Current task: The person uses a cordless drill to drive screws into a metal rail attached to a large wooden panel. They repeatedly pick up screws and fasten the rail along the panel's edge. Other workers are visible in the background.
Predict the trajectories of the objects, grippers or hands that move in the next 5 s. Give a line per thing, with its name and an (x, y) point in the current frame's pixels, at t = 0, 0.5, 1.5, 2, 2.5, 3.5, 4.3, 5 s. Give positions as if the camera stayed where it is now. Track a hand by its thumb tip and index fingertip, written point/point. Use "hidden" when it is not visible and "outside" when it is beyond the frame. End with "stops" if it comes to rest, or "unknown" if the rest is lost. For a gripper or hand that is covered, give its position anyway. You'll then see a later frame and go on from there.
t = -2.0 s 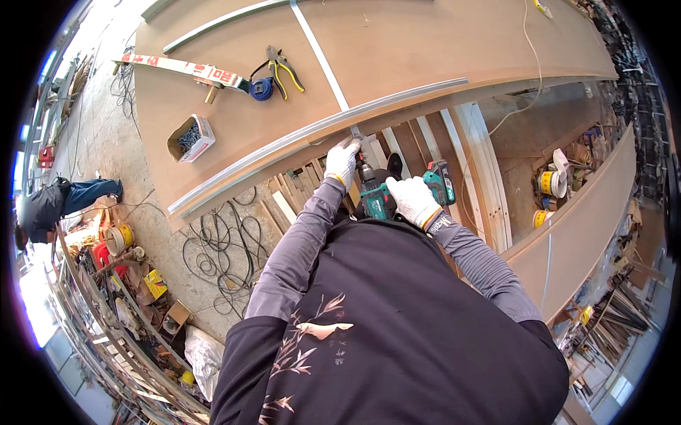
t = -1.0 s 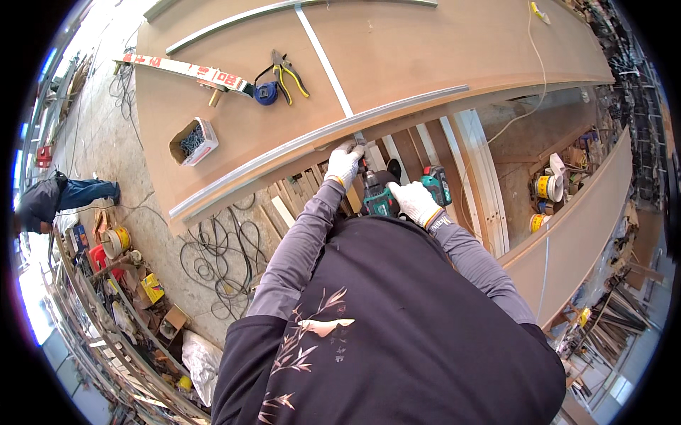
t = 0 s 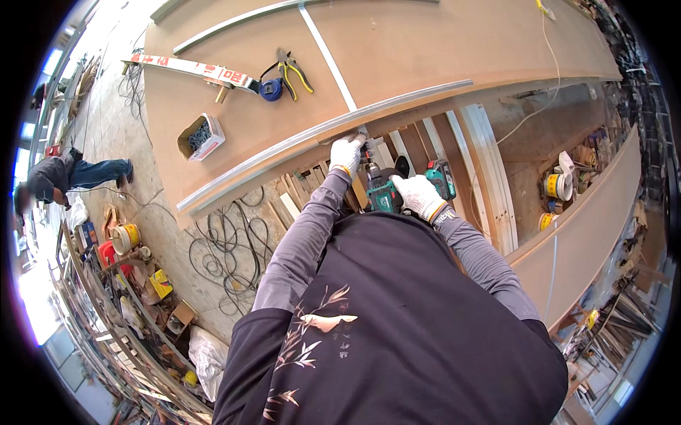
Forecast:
teal cordless drill: (383, 193) (383, 190) (383, 187) (382, 188) (383, 187) (387, 192) (386, 199) (403, 238)
left hand: (361, 137)/(363, 137) (350, 135)/(341, 117) (350, 137)/(342, 120) (350, 137)/(342, 121) (350, 137)/(343, 119) (392, 196)/(395, 190) (371, 157)/(366, 154) (375, 175)/(384, 179)
right hand: (401, 196)/(395, 180) (401, 192)/(401, 185) (403, 187)/(400, 180) (403, 188)/(401, 183) (403, 187)/(401, 182) (409, 196)/(397, 169) (405, 206)/(402, 192) (425, 240)/(412, 215)

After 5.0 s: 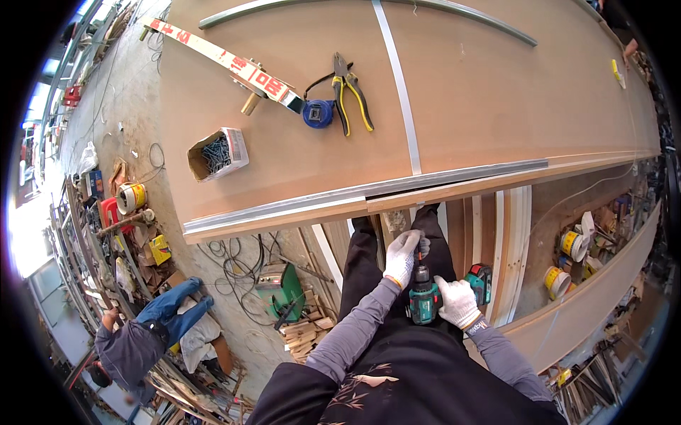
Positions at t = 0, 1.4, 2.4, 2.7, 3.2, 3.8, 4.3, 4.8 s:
teal cordless drill: (424, 297) (431, 292) (431, 313) (438, 309) (418, 269) (418, 260) stops
left hand: (414, 231)/(422, 235) (210, 147)/(209, 137) (393, 226)/(402, 238) (403, 237)/(410, 240) (413, 193)/(419, 197) stops
right hand: (443, 303)/(439, 278) (431, 305)/(445, 277) (425, 315)/(438, 294) (427, 310)/(438, 290) (438, 274)/(435, 248) (438, 265)/(436, 246) stops

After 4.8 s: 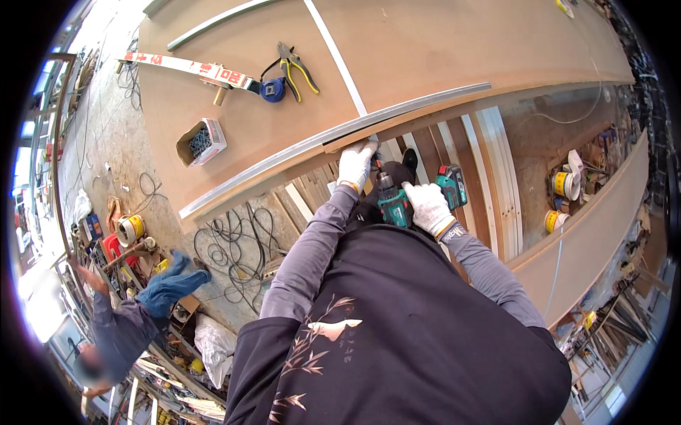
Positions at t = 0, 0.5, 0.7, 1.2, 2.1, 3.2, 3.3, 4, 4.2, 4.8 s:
left hand: (374, 143)/(377, 148) (354, 150)/(337, 132) (354, 150)/(338, 134) (353, 149)/(340, 134) (353, 152)/(341, 134) (341, 148)/(340, 134) (341, 149)/(340, 135) (343, 147)/(342, 132) (343, 148)/(342, 133) (317, 154)/(303, 127)

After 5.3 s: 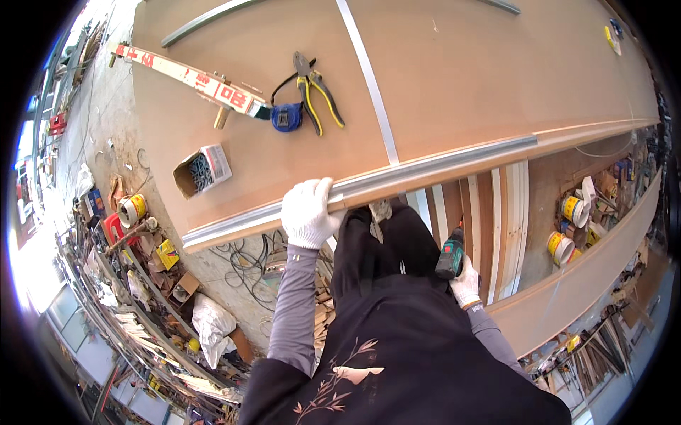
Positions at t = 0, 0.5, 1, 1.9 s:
teal cordless drill: (451, 256) (448, 250) (446, 266) (418, 215)
left hand: (340, 206)/(331, 180) (329, 208)/(324, 181) (366, 176)/(378, 146) (373, 157)/(383, 130)
right hand: (447, 272)/(462, 251) (429, 259)/(448, 246) (433, 264)/(440, 241) (402, 208)/(399, 205)

